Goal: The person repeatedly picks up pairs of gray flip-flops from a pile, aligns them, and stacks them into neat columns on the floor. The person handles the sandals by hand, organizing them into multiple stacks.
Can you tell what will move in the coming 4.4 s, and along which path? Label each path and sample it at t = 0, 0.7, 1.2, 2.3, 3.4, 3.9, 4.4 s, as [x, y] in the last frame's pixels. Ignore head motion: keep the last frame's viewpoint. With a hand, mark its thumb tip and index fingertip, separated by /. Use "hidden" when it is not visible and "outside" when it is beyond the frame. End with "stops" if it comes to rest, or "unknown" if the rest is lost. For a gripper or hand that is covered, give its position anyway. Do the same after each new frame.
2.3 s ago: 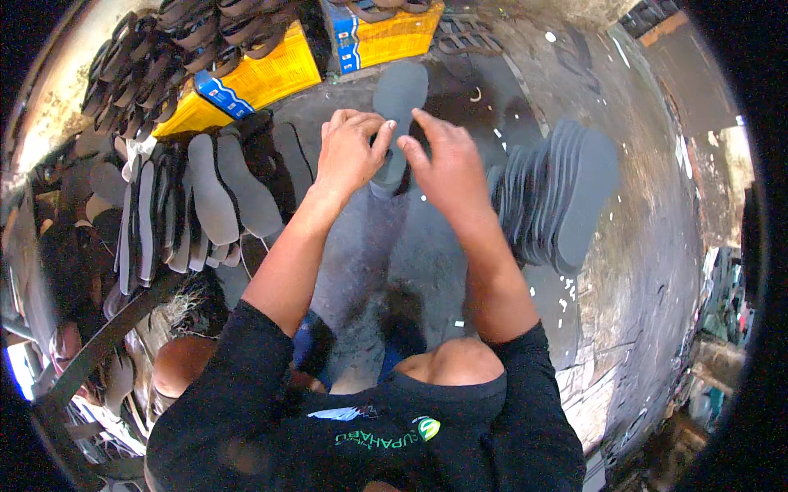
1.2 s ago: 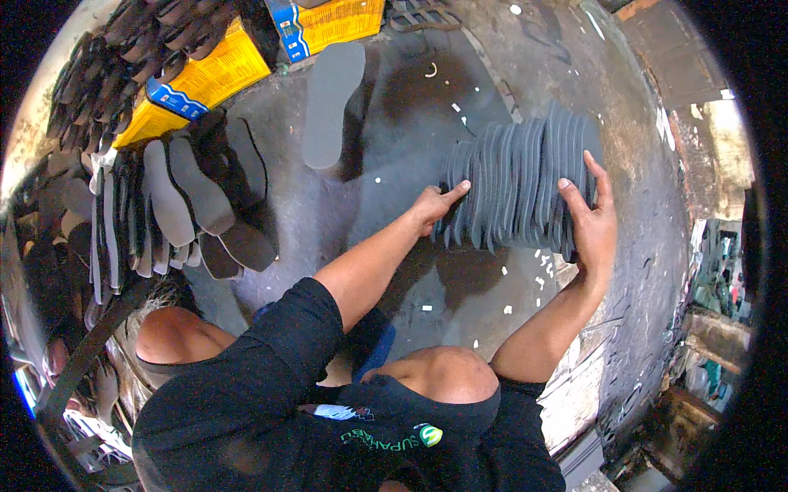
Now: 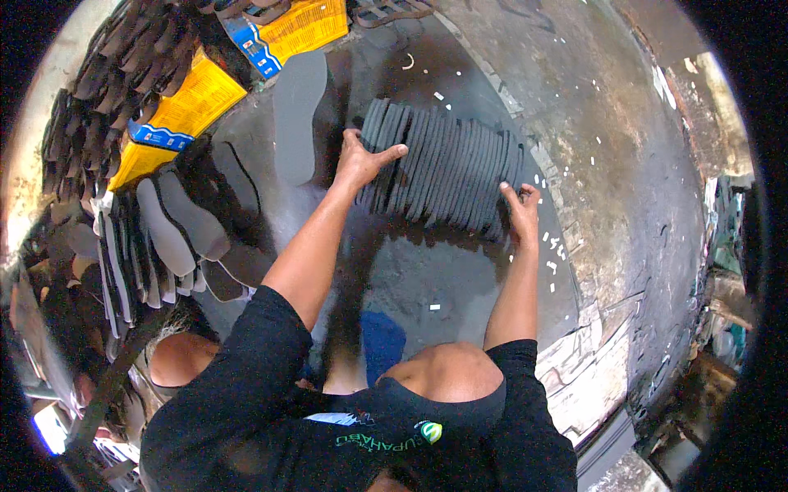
tall stack of gray soles: [441, 167] [446, 165] [461, 133] [441, 169] [439, 164] [449, 163] [464, 135]
left hand: [403, 150]/[352, 130] [404, 155]/[365, 133] [410, 143]/[366, 95] [404, 166]/[357, 131] [409, 185]/[362, 137] [404, 158]/[364, 130] [404, 154]/[367, 114]
right hand: [501, 182]/[522, 181] [497, 184]/[518, 191] [512, 195]/[539, 173] [495, 187]/[525, 191] [440, 192]/[495, 170] [494, 187]/[516, 191] [506, 198]/[529, 183]

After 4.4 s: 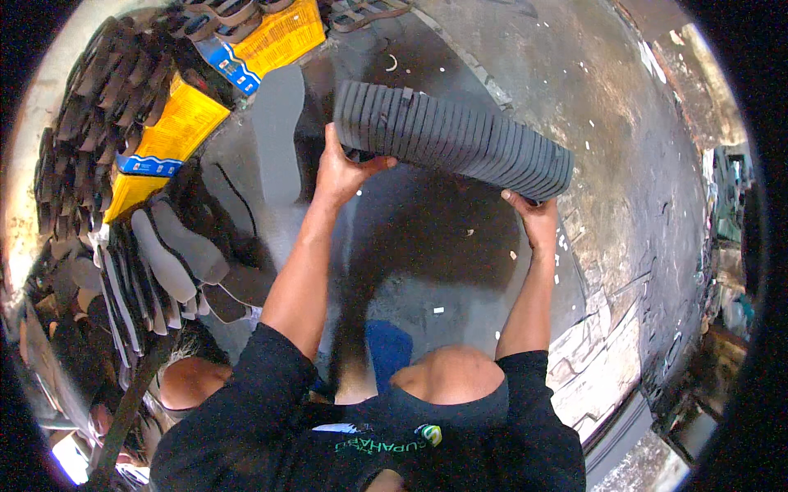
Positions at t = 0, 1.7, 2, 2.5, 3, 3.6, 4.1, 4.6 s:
tall stack of gray soles: [452, 139] [442, 151] [428, 161] [421, 119] [396, 107] [391, 101] [327, 113] [346, 99]
left hand: [393, 164]/[351, 126] [377, 157]/[349, 132] [372, 170]/[344, 151] [342, 156]/[349, 155] [344, 182]/[353, 179] [355, 185]/[362, 174] [321, 219]/[323, 214] [273, 161]/[291, 154]
right hand: [502, 198]/[524, 179] [513, 159]/[530, 169] [483, 175]/[514, 175] [487, 66]/[505, 86] [387, 49]/[427, 64] [379, 31]/[422, 47] [311, 63]/[344, 65] [405, 60]/[396, 63]

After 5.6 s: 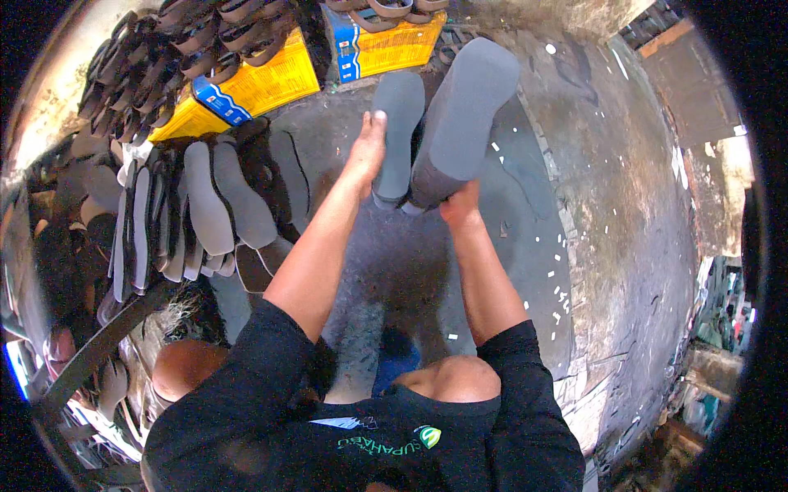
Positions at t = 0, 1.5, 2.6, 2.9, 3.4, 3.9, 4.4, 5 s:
left hand: [380, 114]/[367, 118] [386, 114]/[380, 113] [355, 89]/[367, 93] [405, 113]/[370, 84] [418, 168]/[367, 108] [415, 190]/[381, 115] [388, 104]/[360, 100] [362, 130]/[378, 141]
right hand: [481, 144]/[448, 135] [451, 117]/[491, 108] [376, 146]/[413, 98] [441, 121]/[489, 98] [443, 126]/[482, 121] [439, 124]/[477, 120] [455, 115]/[482, 120] [466, 151]/[450, 152]

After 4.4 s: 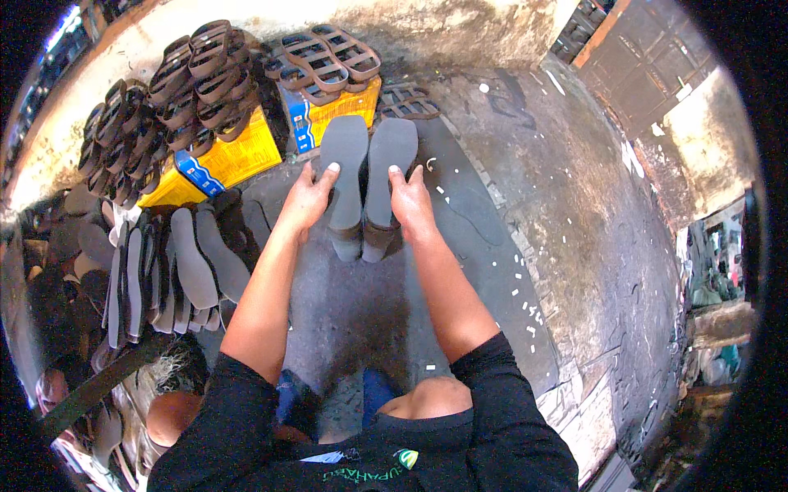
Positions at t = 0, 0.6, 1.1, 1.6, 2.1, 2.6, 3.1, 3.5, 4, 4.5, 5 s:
tall stack of gray soles: [388, 178] [403, 183] [393, 181] [443, 160] stops
shorter stack of gray soles: [345, 181] [357, 181] [346, 182] [402, 162] stops
dark gray sole: [255, 228] [255, 228] [255, 228] [255, 228] [255, 228] [328, 278] [338, 296] [335, 302] [329, 314] [349, 320] [349, 318]
gray sole: [222, 256] [222, 256] [222, 256] [222, 256] [222, 256] [222, 256] [240, 257] [293, 284] [310, 267] [340, 272] [351, 303]
gray sole: hidden hidden hidden hidden hidden hidden hidden hidden [304, 337] [307, 321] [309, 304]
left hand: [339, 168]/[318, 167] [323, 194]/[339, 203] [330, 210]/[347, 214] [372, 182]/[388, 192] [319, 214]/[297, 204] [328, 278]/[321, 262] [287, 268]/[262, 239] [281, 264]/[247, 243] [313, 278]/[282, 264] [353, 298]/[347, 283] [303, 311]/[289, 292]
right hand: [395, 168]/[422, 169] [414, 198]/[402, 202] [398, 217]/[383, 222] [425, 204]/[418, 203] [425, 234]/[423, 238] [347, 280]/[333, 262] [358, 284]/[348, 281] [362, 291]/[352, 285] [355, 295]/[330, 280] [379, 289]/[361, 274] [373, 288]/[344, 253]

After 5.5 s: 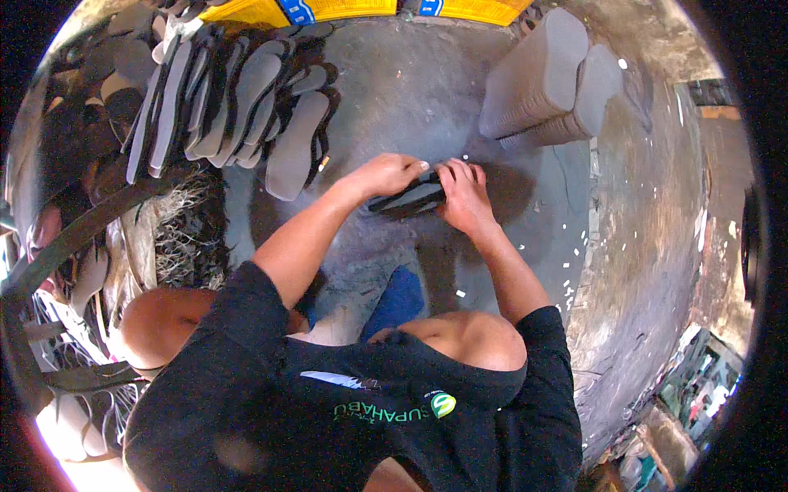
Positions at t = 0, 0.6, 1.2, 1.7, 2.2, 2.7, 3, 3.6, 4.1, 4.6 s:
dark gray sole: [416, 205] [435, 182] hidden hidden hidden hidden hidden hidden hidden hidden
gray sole: [412, 197] [439, 175] hidden hidden hidden hidden hidden hidden hidden hidden
light gray sole: [295, 145] [295, 145] [296, 144] [341, 154] [420, 122] [439, 112] [445, 117] [439, 111] stops
gray sole: [404, 189] [443, 165] [432, 131] [420, 111] hidden hidden hidden hidden hidden hidden
bunch of gray soles: [187, 101] [187, 101] [187, 101] [187, 101] [187, 101] [187, 101] [187, 101] [181, 84] [185, 81] [235, 32]
left hand: [423, 180]/[417, 166] [427, 181]/[441, 131] [324, 141]/[296, 111] [372, 170]/[382, 133] [402, 128]/[370, 115] [450, 117]/[408, 116] [387, 82]/[357, 57] [214, 91]/[154, 74] [203, 100]/[166, 66] [243, 28]/[246, 18]
right hand: [439, 205]/[438, 164] [422, 187]/[455, 158] [429, 142]/[456, 133] [388, 145]/[403, 119] [445, 153]/[465, 147] [444, 133]/[453, 132] [442, 127]/[465, 122] [207, 64]/[237, 44] [230, 30]/[217, 53] [349, 8]/outside

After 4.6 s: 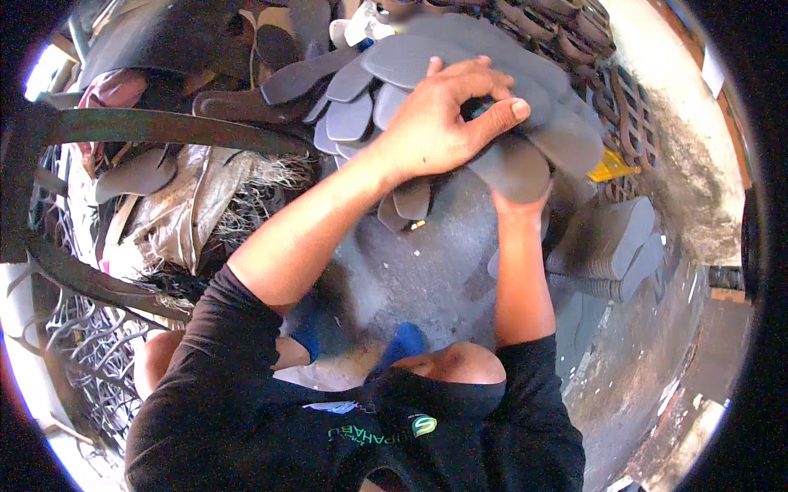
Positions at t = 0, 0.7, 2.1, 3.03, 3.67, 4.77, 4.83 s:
bunch of gray soles: [486, 105] [455, 212] [496, 207] [465, 242] [471, 232] [471, 222] [464, 228]
left hand: [512, 121]/[502, 103] [465, 235]/[441, 189] [479, 251]/[444, 197] [455, 243]/[431, 216] [459, 243]/[435, 199] [456, 234]/[435, 202] [454, 238]/[429, 205]
right hand: [537, 134]/[518, 108] [474, 212]/[477, 211] [474, 238]/[497, 232] [467, 238]/[489, 246] [475, 229]/[499, 230] [468, 229]/[493, 236] [462, 233]/[487, 239]

